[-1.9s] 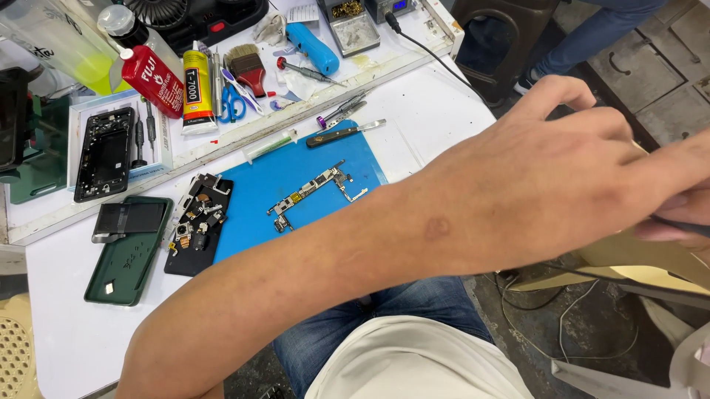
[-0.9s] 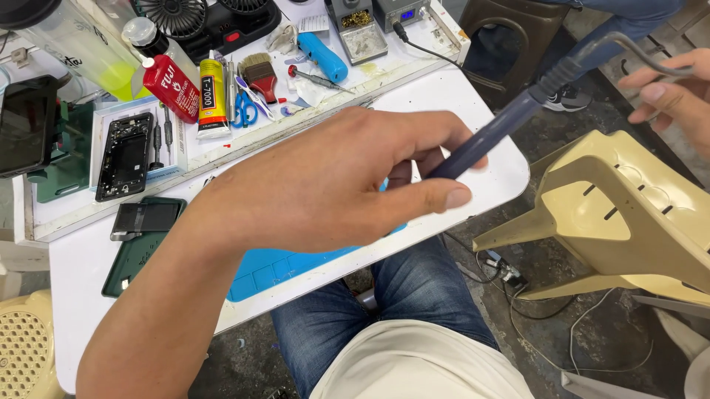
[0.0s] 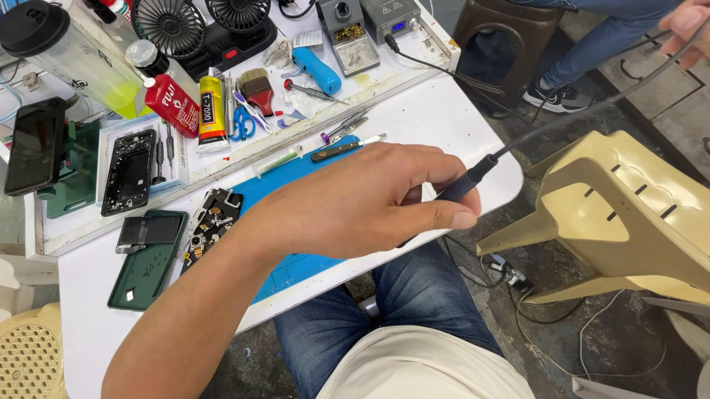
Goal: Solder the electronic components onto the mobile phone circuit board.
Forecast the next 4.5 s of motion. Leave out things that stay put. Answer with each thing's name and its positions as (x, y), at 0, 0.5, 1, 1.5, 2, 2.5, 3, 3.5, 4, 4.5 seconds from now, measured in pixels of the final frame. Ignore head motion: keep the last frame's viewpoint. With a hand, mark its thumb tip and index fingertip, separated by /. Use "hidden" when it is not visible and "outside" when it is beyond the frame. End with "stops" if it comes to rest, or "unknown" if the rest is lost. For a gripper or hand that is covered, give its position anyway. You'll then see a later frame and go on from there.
dark blue-grey soldering iron: (449, 196) (462, 109) (562, 104) (640, 99) (487, 135) (441, 174) (407, 232) (400, 233) stops
phone circuit board: (323, 200) (323, 200) (323, 200) (323, 200) (323, 200) (317, 214) stops
left hand: (467, 216)/(461, 224) (480, 121)/(477, 96) (626, 53)/(651, 62) (601, 98)/(627, 112) (326, 119)/(327, 128) (314, 226)/(304, 221) (321, 224)/(301, 221) stops
right hand: (669, 29)/(667, 13) (633, 142)/(625, 101) (608, 168)/(595, 83) (601, 78)/(597, 81) (456, 131)/(454, 125) (399, 166)/(396, 155) (352, 217)/(356, 202) (355, 220)/(359, 206) (352, 222)/(357, 209) (350, 223)/(354, 209)

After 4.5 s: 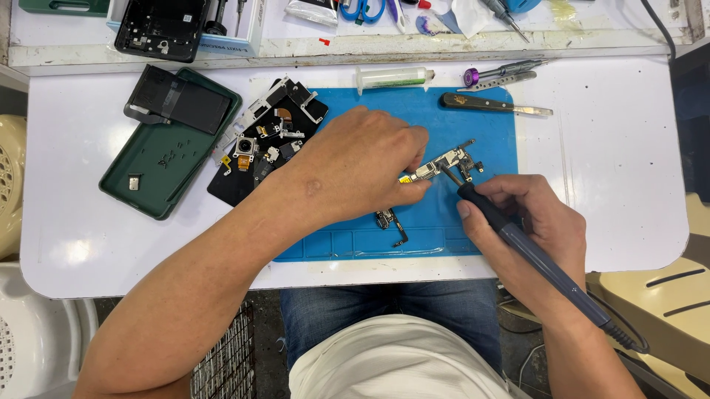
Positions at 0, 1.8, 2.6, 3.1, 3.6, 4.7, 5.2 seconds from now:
dark blue-grey soldering iron: (529, 249) (613, 194) (623, 191) (621, 187) (628, 193) (639, 223) (597, 228)
phone circuit board: (425, 172) (435, 146) (435, 146) (435, 146) (435, 146) (466, 153) (467, 153)
right hand: (466, 207)/(482, 192) (572, 149)/(570, 137) (578, 146)/(574, 136) (575, 142)/(574, 130) (575, 146)/(579, 135) (562, 168)/(584, 168) (532, 176)/(545, 172)

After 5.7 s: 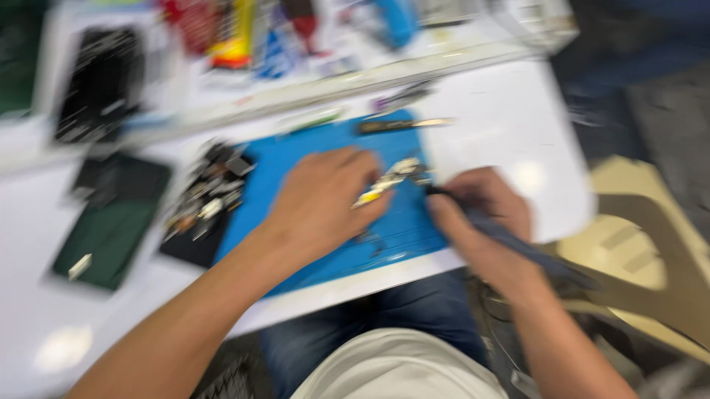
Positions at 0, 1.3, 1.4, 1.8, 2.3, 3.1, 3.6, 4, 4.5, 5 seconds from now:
dark blue-grey soldering iron: (499, 235) (507, 224) (507, 225) (509, 226) (510, 225) (505, 224) (508, 220) (510, 222) (505, 220) (513, 219)
phone circuit board: (383, 186) (399, 175) stops
left hand: (391, 194)/(373, 184) (406, 180)/(391, 170) stops
right hand: (435, 197)/(447, 192) (451, 193)/(457, 186) (451, 193)/(457, 186) (453, 192)/(461, 186) (456, 192)/(463, 186) (449, 194)/(456, 186) (452, 190)/(460, 182) (452, 191)/(459, 184) (450, 192)/(455, 183) (456, 186)/(463, 179)

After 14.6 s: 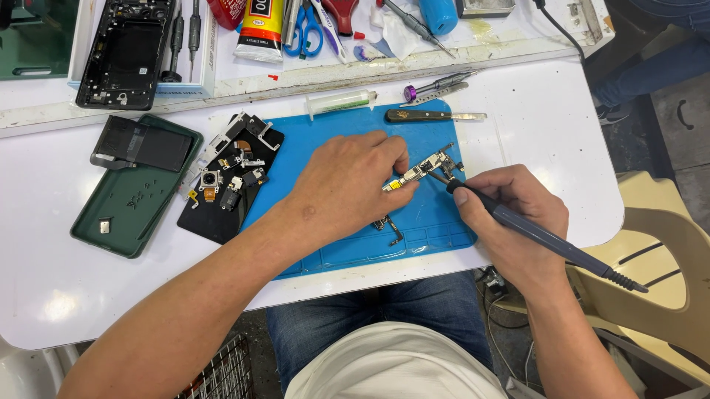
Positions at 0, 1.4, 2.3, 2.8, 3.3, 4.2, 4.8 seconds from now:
dark blue-grey soldering iron: (521, 225) (519, 226) (521, 227) (543, 225) (593, 216) (570, 195) (533, 213)
phone circuit board: (409, 176) (408, 176) (408, 176) (409, 175) (423, 174) (399, 188) (400, 199)
left hand: (413, 183)/(397, 172) (414, 183)/(398, 173) (413, 184)/(397, 174) (413, 183)/(398, 173) (422, 191)/(420, 165) (380, 181)/(404, 185) (385, 188)/(407, 194)
right hand: (461, 190)/(470, 187) (462, 190)/(469, 188) (465, 190)/(471, 189) (485, 180)/(493, 182) (549, 169)/(549, 174) (511, 193)/(512, 184) (447, 205)/(461, 211)

